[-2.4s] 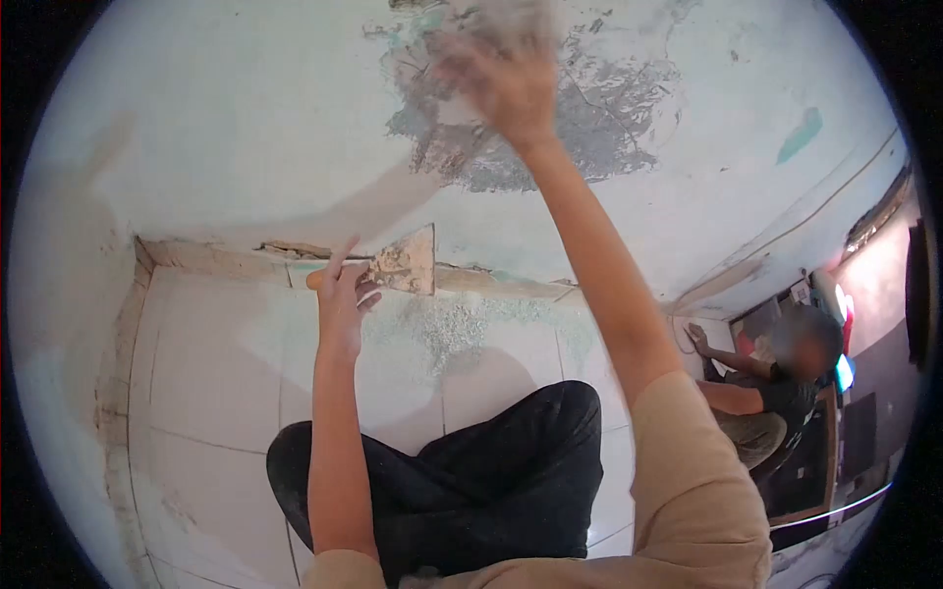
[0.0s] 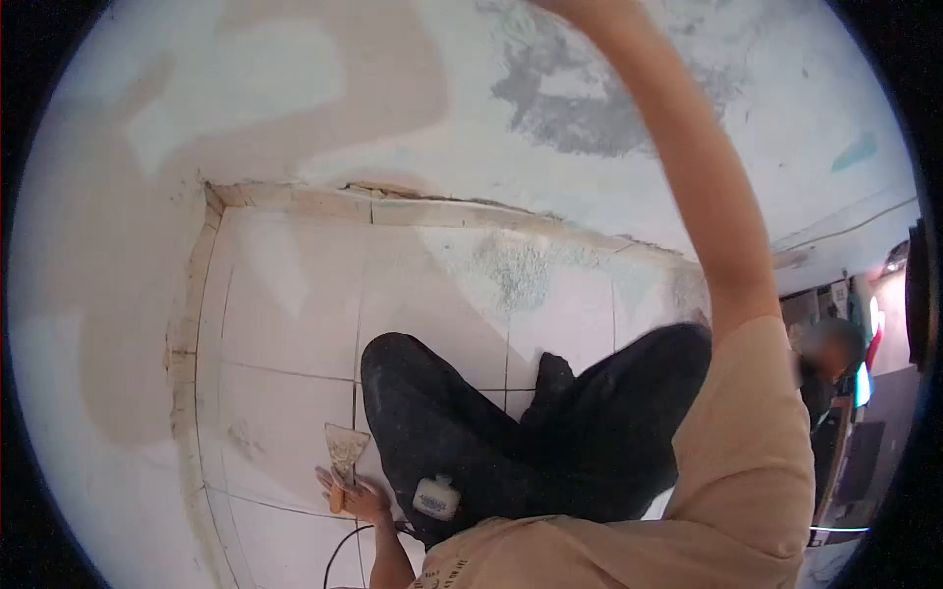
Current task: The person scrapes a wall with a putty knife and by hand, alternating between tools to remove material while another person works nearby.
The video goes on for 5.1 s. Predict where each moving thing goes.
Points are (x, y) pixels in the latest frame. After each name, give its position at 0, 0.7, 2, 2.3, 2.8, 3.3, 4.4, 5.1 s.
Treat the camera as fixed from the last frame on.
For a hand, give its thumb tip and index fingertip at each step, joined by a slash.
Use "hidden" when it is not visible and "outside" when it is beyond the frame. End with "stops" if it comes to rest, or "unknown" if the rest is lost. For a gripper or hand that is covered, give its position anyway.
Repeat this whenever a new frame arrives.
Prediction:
putty knife with wooden handle: (343, 462) (343, 460) (524, 267) (529, 284) (519, 288) (508, 289) stops
folded gray sandpaper: hidden (599, 15) (661, 28) (615, 30) (618, 43) (589, 55) (586, 53) (571, 64)
left hand: (354, 475)/(326, 469) (355, 475)/(327, 467) (536, 293)/(514, 276) (536, 292)/(536, 290) (531, 292)/(544, 304) (519, 292)/(531, 304) stops
right hand: outside (561, 57)/(583, 21) (638, 43)/(658, 39) (593, 60)/(610, 55) (584, 68)/(603, 51) (571, 83)/(580, 77) (564, 71)/(578, 66) (556, 83)/(567, 74)

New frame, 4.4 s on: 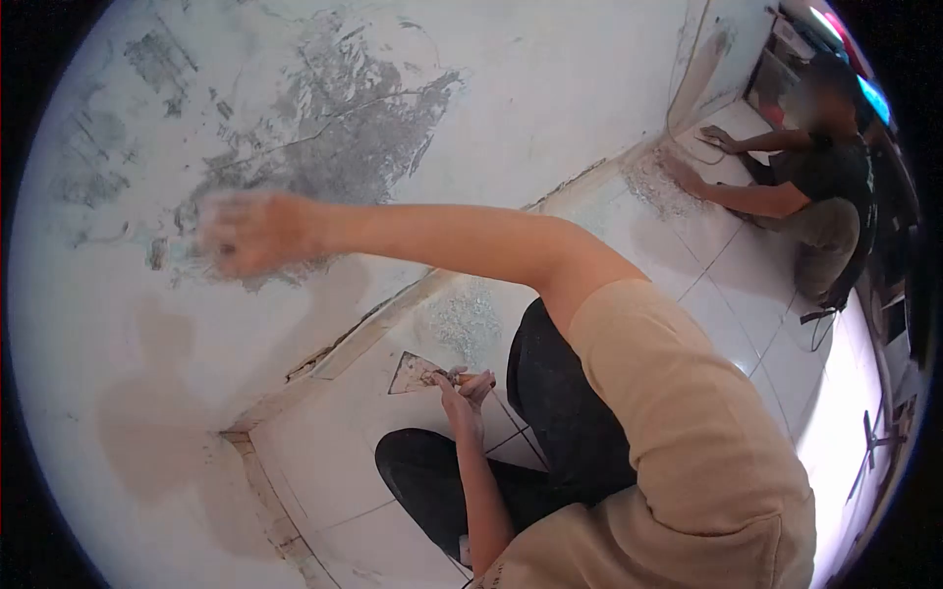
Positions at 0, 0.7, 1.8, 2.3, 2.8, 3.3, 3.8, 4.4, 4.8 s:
putty knife with wooden handle: (429, 377) (429, 373) (433, 369) (408, 388) (294, 380) (266, 326) (298, 461) (292, 511) (315, 547)
folded gray sandpaper: (224, 236) (233, 249) (158, 242) (307, 186) (312, 180) (351, 176) (324, 157) (281, 166) (259, 173)
left hand: (433, 376)/(461, 370) (434, 372)/(463, 366) (438, 369)/(470, 365) (423, 395)/(451, 381) (310, 370)/(339, 373) (281, 317)/(316, 319) (311, 449)/(345, 442) (297, 506)/(328, 490) (320, 542)/(347, 528)
right hand: (231, 266)/(226, 260) (244, 270)/(235, 265) (182, 287)/(167, 273) (273, 200)/(330, 154) (276, 195)/(311, 165) (336, 184)/(363, 160) (298, 159)/(326, 147) (250, 171)/(276, 160) (243, 179)/(270, 170)

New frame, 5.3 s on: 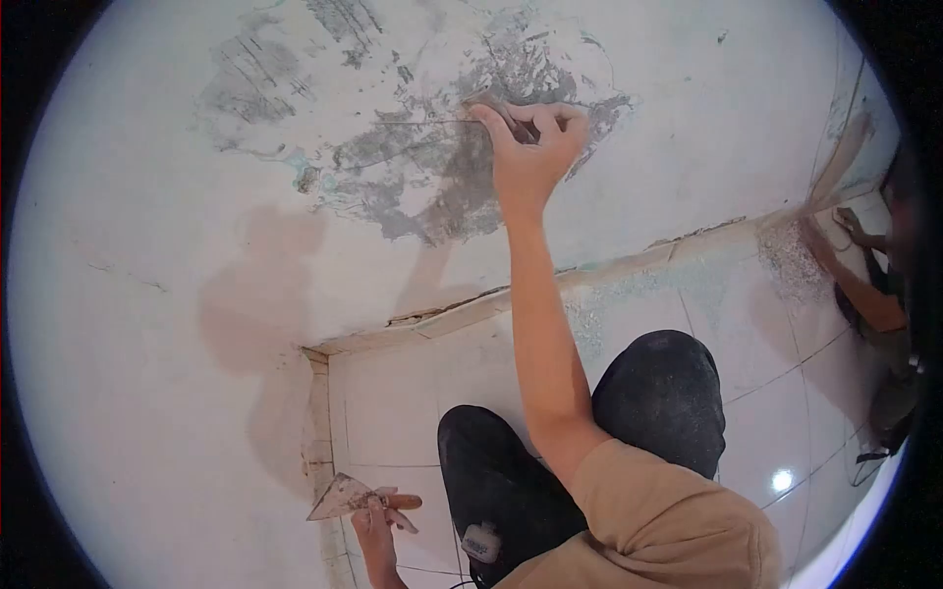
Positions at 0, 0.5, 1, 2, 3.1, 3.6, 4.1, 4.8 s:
putty knife with wooden handle: (358, 499) (373, 434) (312, 308) (534, 152) (590, 105) (584, 125) (590, 112) (583, 111)
folded gray sandpaper: (510, 119) (454, 174) (342, 274) (390, 189) (414, 122) (421, 143) (416, 134) (408, 119)
left hand: (365, 489)/(393, 487) (382, 440)/(396, 437) (305, 305)/(358, 295) (376, 173)/(351, 139) (443, 144)/(447, 90) (454, 168)/(456, 123) (469, 209)/(475, 167) (431, 157)/(436, 87)
right hand: (462, 114)/(488, 119) (425, 159)/(442, 157) (340, 243)/(335, 246) (516, 150)/(508, 190) (582, 102)/(568, 143) (579, 126)/(561, 166) (586, 116)/(574, 156) (585, 108)/(571, 150)

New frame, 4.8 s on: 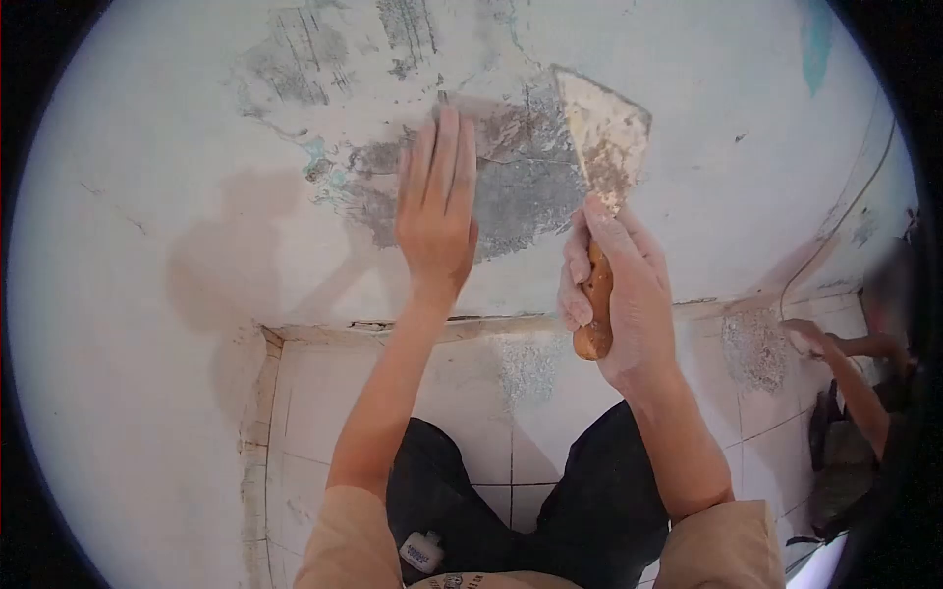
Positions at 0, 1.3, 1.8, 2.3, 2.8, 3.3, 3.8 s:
putty knife with wooden handle: (603, 194) (581, 259) (581, 252) (573, 254) (569, 252) (613, 246) (591, 245)
folded gray sandpaper: (438, 147) (444, 78) (419, 121) (457, 224) outside outside hidden
left hand: (447, 187)/(473, 126) (442, 126)/(461, 59) (426, 185)/(439, 106) (458, 245)/(481, 201) (474, 13)/outside (418, 11)/outside (452, 93)/(473, 42)
right hand: (605, 193)/(581, 225) (603, 255)/(587, 264) (599, 252)/(588, 266) (592, 258)/(585, 272) (590, 251)/(583, 271) (627, 247)/(614, 263) (605, 246)/(590, 268)

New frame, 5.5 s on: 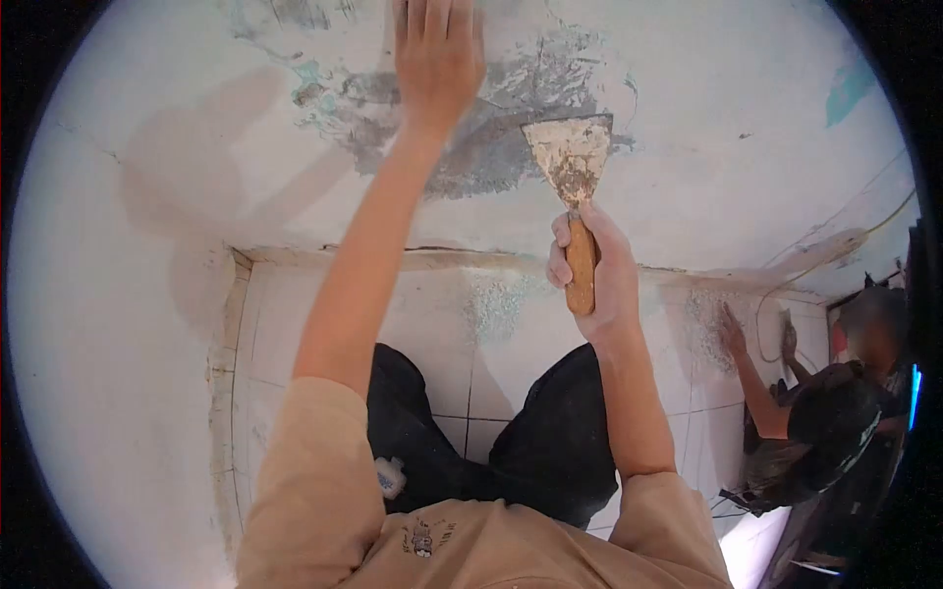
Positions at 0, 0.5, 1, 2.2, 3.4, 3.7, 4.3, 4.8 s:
putty knife with wooden handle: (576, 199) (623, 171) (662, 149) (627, 227) (572, 182) (617, 133) (604, 153) (614, 120)
folded gray sandpaper: hidden hidden hidden (414, 28) outside (404, 40) (397, 18) (419, 42)

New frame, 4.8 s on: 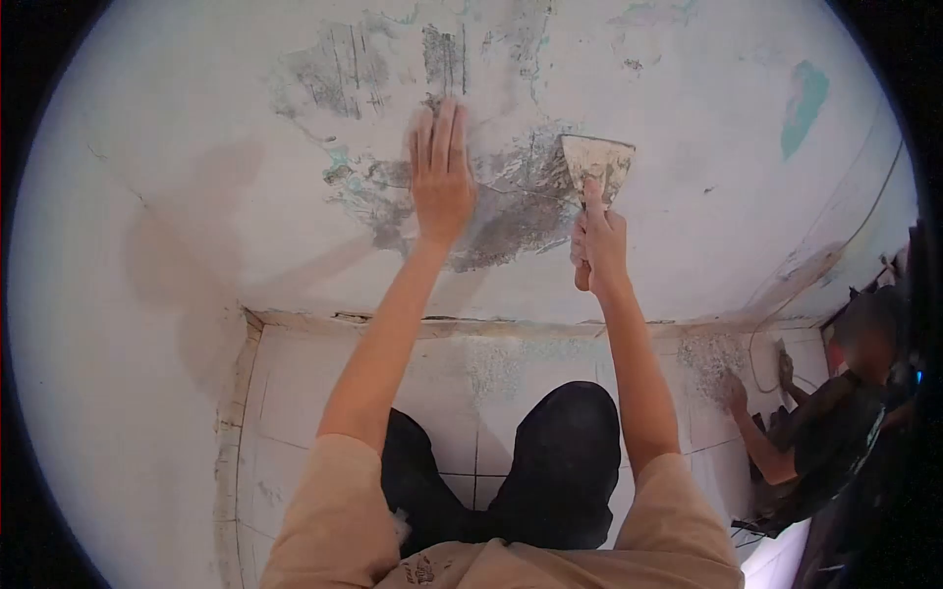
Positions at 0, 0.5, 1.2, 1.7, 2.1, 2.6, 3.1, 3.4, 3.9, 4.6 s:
putty knife with wooden handle: (594, 197) (588, 176) (586, 201) (586, 203) (571, 225) (569, 233) (583, 173) (606, 122) (602, 137) (585, 184)
folded gray sandpaper: (438, 138) (429, 34) (426, 115) (429, 125) (431, 134) (432, 139) (426, 41) (435, 78) (425, 73) (429, 33)
left hand: (461, 140)/(459, 105) (459, 46)/(461, 3) (451, 118)/(451, 82) (453, 128)/(452, 92) (452, 139)/(454, 102) (456, 142)/(455, 105) (452, 55)/(455, 9) (457, 95)/(463, 50) (443, 88)/(447, 45) (460, 44)/outside
right hand: (591, 186)/(594, 230) (586, 163)/(583, 208) (581, 184)/(582, 232) (581, 183)/(577, 226) (572, 196)/(566, 240) (568, 211)/(568, 253) (581, 158)/(571, 202) (604, 100)/(604, 152) (592, 116)/(596, 162) (577, 161)/(582, 209)

